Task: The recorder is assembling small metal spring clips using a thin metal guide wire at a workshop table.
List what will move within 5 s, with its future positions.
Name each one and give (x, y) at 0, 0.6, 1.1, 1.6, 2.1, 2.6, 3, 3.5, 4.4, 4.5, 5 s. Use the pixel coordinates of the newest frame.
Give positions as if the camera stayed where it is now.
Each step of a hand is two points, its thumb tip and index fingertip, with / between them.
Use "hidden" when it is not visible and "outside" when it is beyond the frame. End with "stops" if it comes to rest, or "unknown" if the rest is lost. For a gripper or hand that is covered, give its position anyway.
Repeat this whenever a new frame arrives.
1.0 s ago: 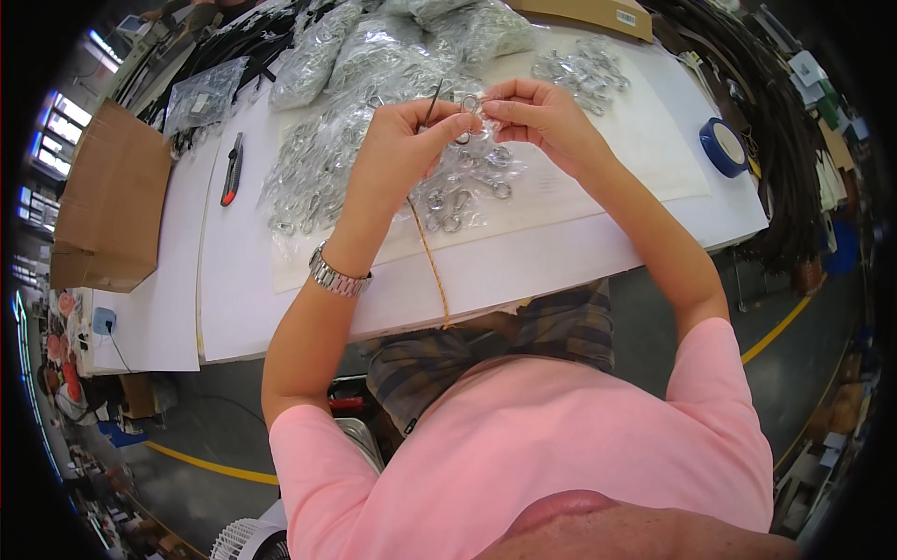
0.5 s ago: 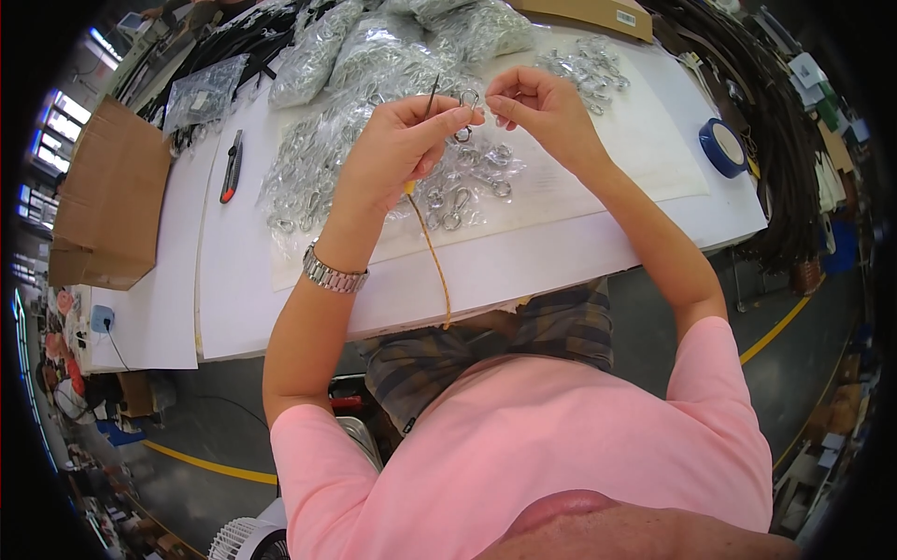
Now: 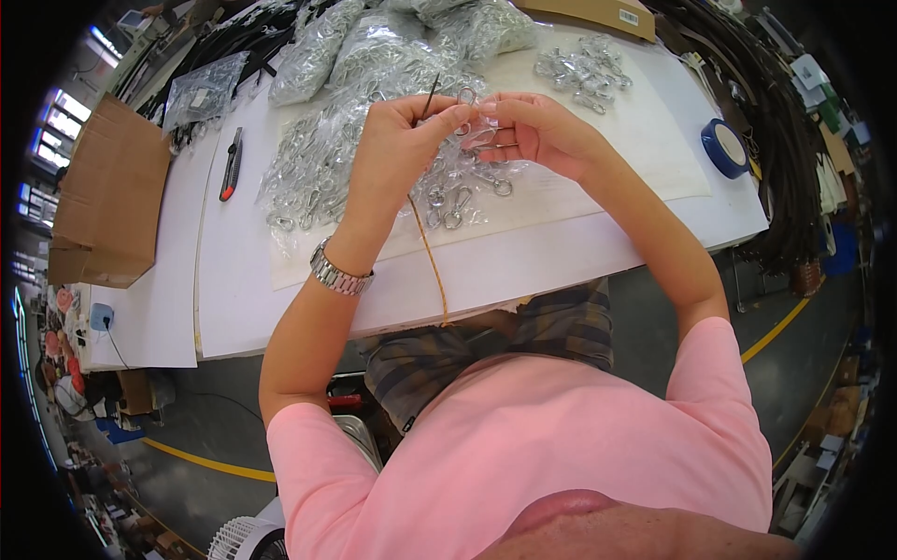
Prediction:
thin metal pick with yellow handle and cord: (422, 113) (422, 112) (453, 120) (426, 115) (428, 113) (436, 118) (413, 103) (419, 128) (413, 111) (407, 110) (403, 104)
silver metal snap hook: (464, 113) (463, 109) (494, 117) (467, 105) (468, 103) (476, 108) (459, 91) (458, 105) (460, 108) (457, 102) (451, 86)
small clear plastic bag: (484, 115) (480, 118) (500, 80) (487, 80) (499, 85) (502, 74) (501, 81) (487, 111) (504, 94) (501, 90) (502, 76)
left hand: (471, 107)/(469, 114) (466, 109)/(464, 111) (491, 121)/(492, 133) (466, 111)/(468, 119) (471, 112)/(471, 122) (476, 118)/(476, 130) (459, 96)/(467, 113) (445, 99)/(462, 111) (454, 100)/(463, 114) (457, 105)/(465, 116) (450, 89)/(458, 100)
right hand: (487, 102)/(475, 110) (483, 119)/(476, 124) (499, 90)/(489, 98) (496, 94)/(485, 96) (503, 85)/(495, 91) (501, 87)/(493, 86) (511, 74)/(497, 90) (485, 114)/(484, 132) (503, 97)/(497, 93) (499, 96)/(492, 93) (505, 82)/(495, 92)

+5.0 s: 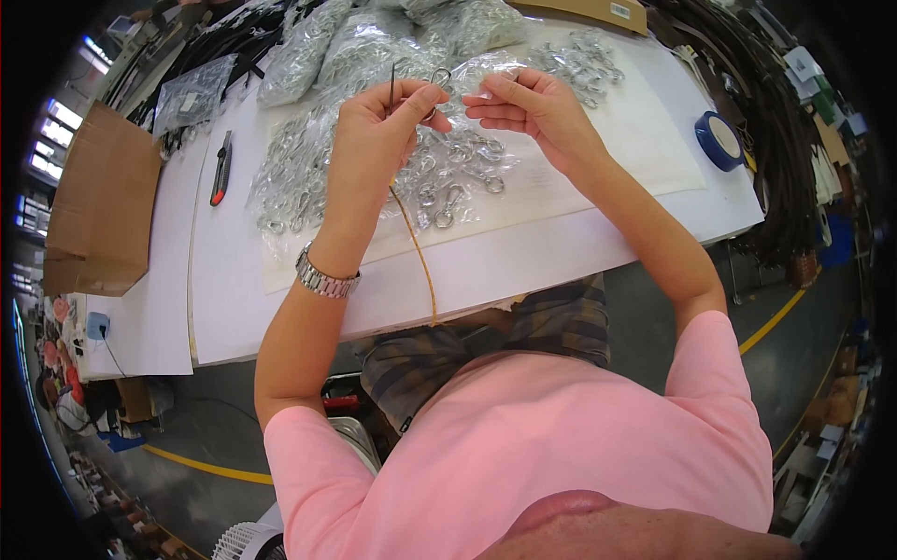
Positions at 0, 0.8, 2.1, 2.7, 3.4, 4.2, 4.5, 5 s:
thin metal pick with yellow handle and cord: (391, 104) (410, 112) (412, 113) (421, 118) (412, 114) (409, 114) (406, 111) (395, 109)
silver metal snap hook: (439, 84) (460, 105) (461, 104) (469, 117) (452, 96) (472, 131) (467, 130) (456, 120)
small clear plastic bag: (491, 73) (495, 72) (488, 81) (497, 82) (486, 85) (458, 92) (442, 101) (440, 95)
left hand: (438, 87)/(447, 97) (459, 109)/(458, 125) (461, 112)/(459, 127) (470, 122)/(465, 136) (453, 109)/(449, 96) (450, 105)/(458, 111) (454, 106)/(453, 115) (436, 104)/(453, 98)
right hand: (494, 78)/(484, 89) (500, 72)/(484, 84) (497, 74)/(474, 87) (500, 69)/(479, 87) (491, 79)/(469, 89) (480, 101)/(458, 123) (466, 109)/(451, 139) (474, 117)/(456, 138)

